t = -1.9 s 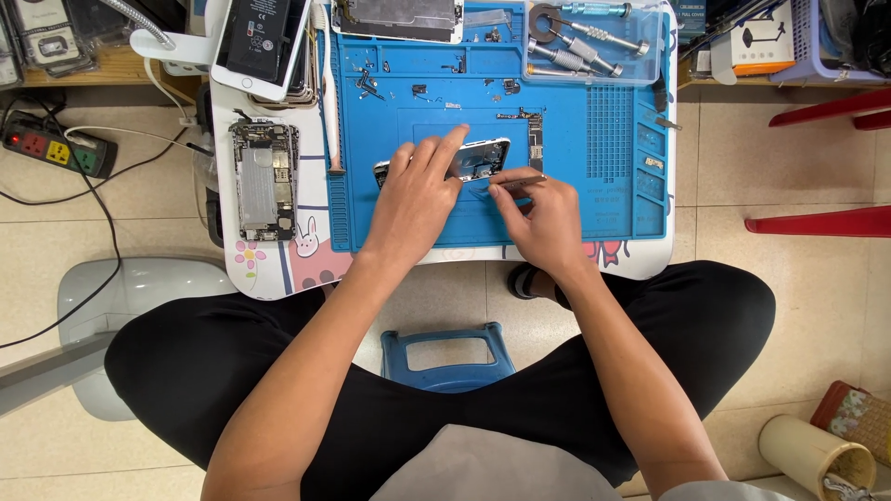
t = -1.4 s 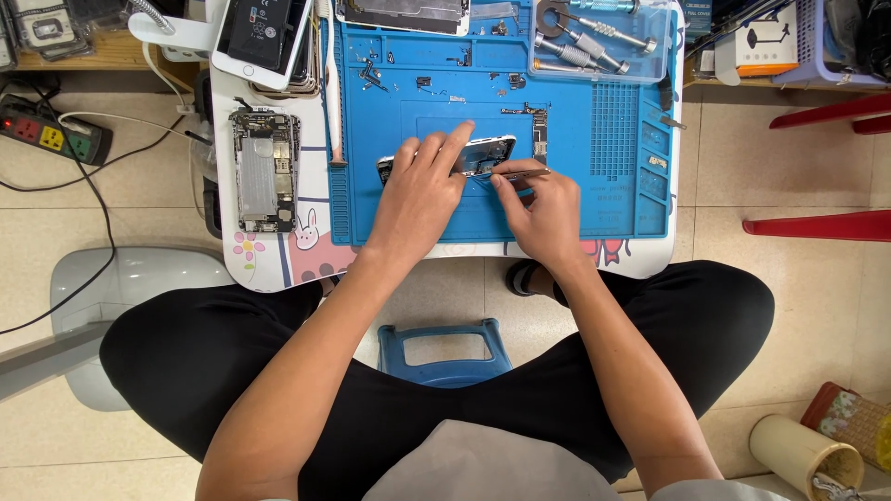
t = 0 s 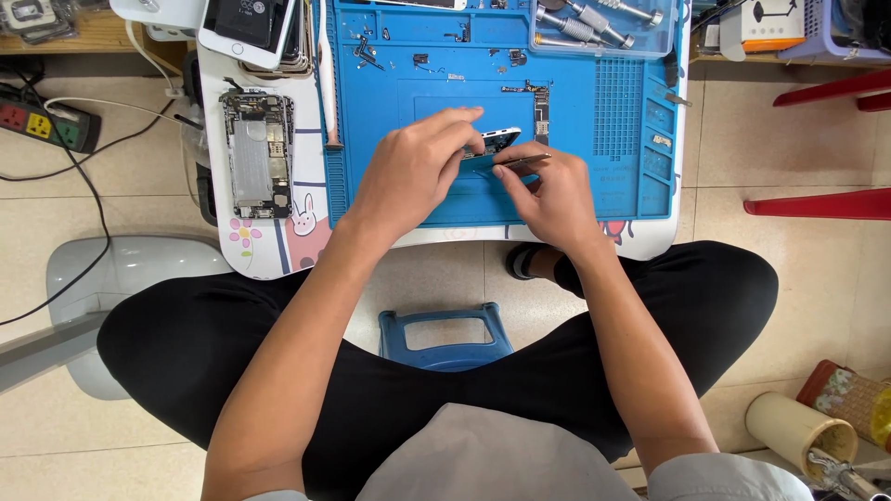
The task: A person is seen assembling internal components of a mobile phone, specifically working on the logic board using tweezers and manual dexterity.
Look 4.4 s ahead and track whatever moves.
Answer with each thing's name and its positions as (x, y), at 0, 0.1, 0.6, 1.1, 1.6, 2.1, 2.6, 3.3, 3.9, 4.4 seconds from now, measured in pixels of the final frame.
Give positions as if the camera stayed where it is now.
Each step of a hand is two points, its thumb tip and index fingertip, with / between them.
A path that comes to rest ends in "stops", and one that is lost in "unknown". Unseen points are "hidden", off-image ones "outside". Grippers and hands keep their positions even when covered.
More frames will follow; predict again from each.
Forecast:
opened white-edged phone housing: (480, 145) (480, 145) (480, 145) (478, 145) (480, 143) (479, 142) (470, 139) (471, 137) (468, 130) (468, 127)
left hand: (459, 148)/(470, 154) (461, 146)/(472, 153) (470, 145)/(480, 148) (468, 146)/(480, 149) (464, 145)/(477, 150) (460, 145)/(472, 152) (452, 151)/(456, 159) stops

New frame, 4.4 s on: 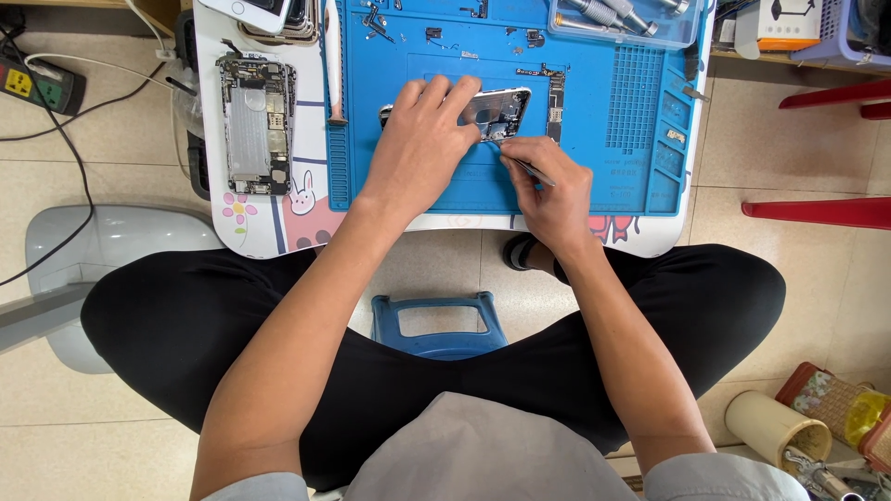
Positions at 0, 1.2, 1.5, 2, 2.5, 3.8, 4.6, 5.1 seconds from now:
left hand: (459, 128)/(461, 142) (458, 130)/(459, 143) (456, 129)/(459, 144) (455, 130)/(460, 142) (459, 129)/(458, 144) (457, 137)/(451, 159) stops

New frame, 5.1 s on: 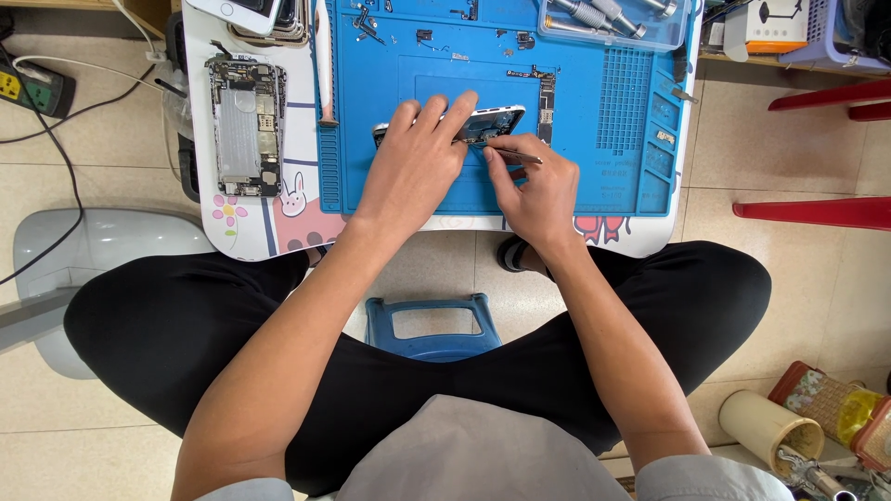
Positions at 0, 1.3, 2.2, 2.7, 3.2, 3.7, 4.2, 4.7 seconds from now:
curved metal tweezers: (510, 153) (538, 153) (537, 147) (543, 143) (527, 146) stops
left hand: (445, 139)/(439, 162) (477, 151)/(467, 158) (474, 148)/(464, 164) (461, 133)/(444, 158) (454, 133)/(446, 151) (455, 135)/(447, 153) (461, 133)/(453, 144) (465, 132)/(452, 148)
right hand: (490, 151)/(489, 144) (515, 151)/(507, 163) (511, 148)/(505, 158) (519, 141)/(510, 152) (505, 144)/(499, 144) stops

